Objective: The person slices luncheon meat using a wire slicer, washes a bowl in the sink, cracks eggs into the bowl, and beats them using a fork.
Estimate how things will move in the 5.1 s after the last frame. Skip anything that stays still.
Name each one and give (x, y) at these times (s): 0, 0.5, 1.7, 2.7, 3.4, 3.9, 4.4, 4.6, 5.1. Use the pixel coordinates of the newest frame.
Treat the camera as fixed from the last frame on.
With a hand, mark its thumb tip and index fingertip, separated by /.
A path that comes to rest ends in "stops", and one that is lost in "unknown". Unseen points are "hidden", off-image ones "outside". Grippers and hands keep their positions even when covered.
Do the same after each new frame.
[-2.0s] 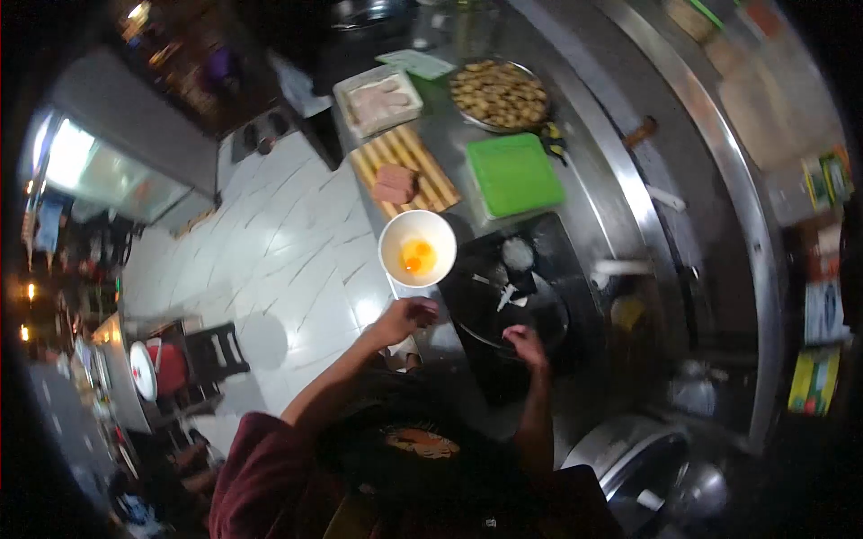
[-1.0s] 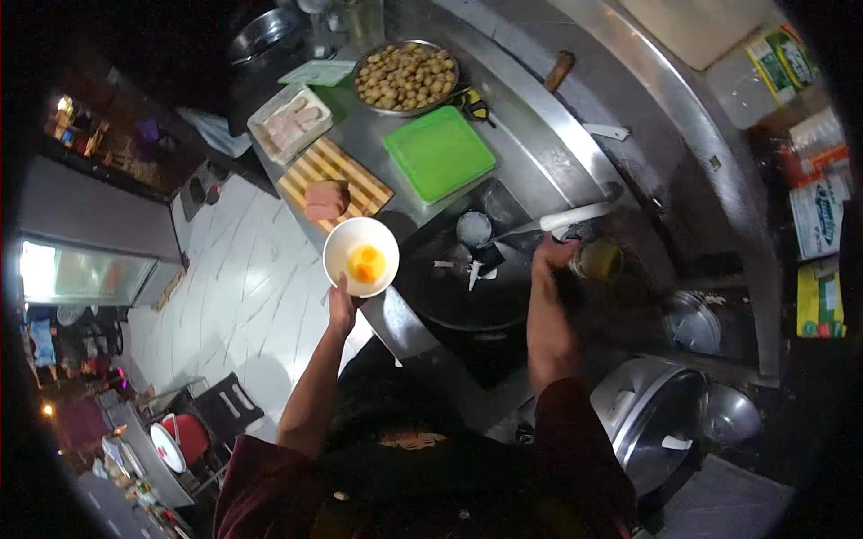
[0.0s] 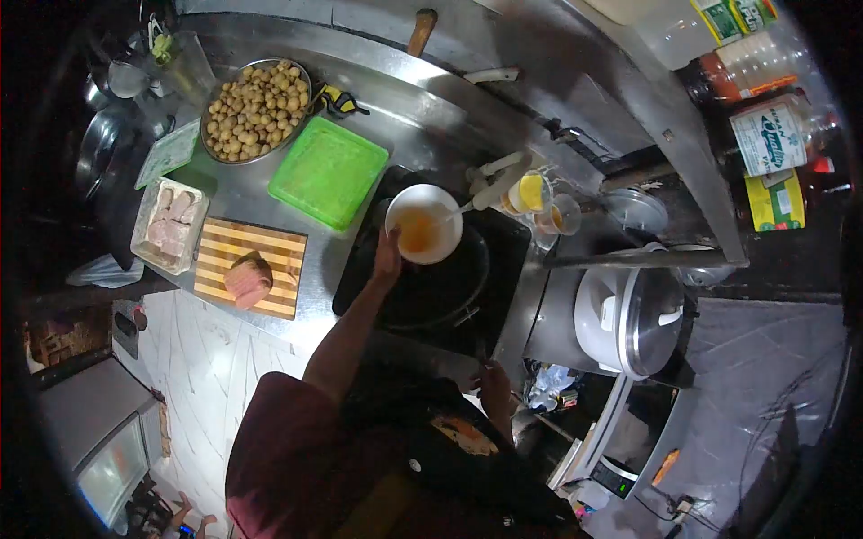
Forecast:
white bowl with eggs: (423, 224) (423, 224) (427, 219) (429, 216) (383, 285) (387, 363) (390, 381) (390, 378) (399, 370)
metal fork: hidden hidden hidden hidden hidden (406, 377) (390, 408) (395, 411) (425, 368)
left hand: (395, 226)/(395, 215) (391, 227)/(396, 216) (392, 215)/(402, 210) (397, 212)/(404, 206) (344, 283)/(357, 282) (341, 365)/(359, 347) (345, 386)/(362, 369) (341, 384)/(361, 367) (354, 372)/(366, 355)
right hand: (483, 371)/(479, 365) (477, 328)/(480, 323) (475, 323)/(476, 325) (470, 194)/(476, 189) (479, 303)/(477, 298) (434, 378)/(432, 371) (400, 407)/(394, 408) (407, 412)/(402, 413) (456, 370)/(449, 363)

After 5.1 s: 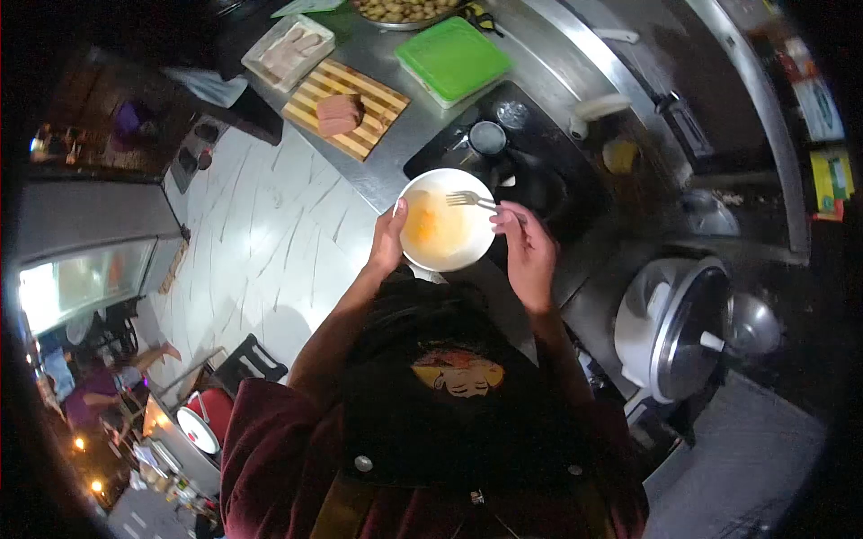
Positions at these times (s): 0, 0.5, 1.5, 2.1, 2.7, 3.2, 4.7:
white bowl with eggs: (445, 220) (473, 206) (489, 202) (484, 198) stops
metal fork: (477, 202) (513, 219) (515, 222) (508, 210) (503, 204) (495, 199) (497, 215)
left hand: (400, 199)/(417, 204) (436, 182)/(444, 189) (455, 178)/(462, 182) (448, 174)/(456, 177) (446, 174)/(451, 172) (445, 172)/(450, 169) (447, 175)/(454, 176)
right hand: (507, 218)/(504, 209) (544, 227)/(536, 223) (528, 230)/(531, 234) (526, 223)/(520, 214) stops

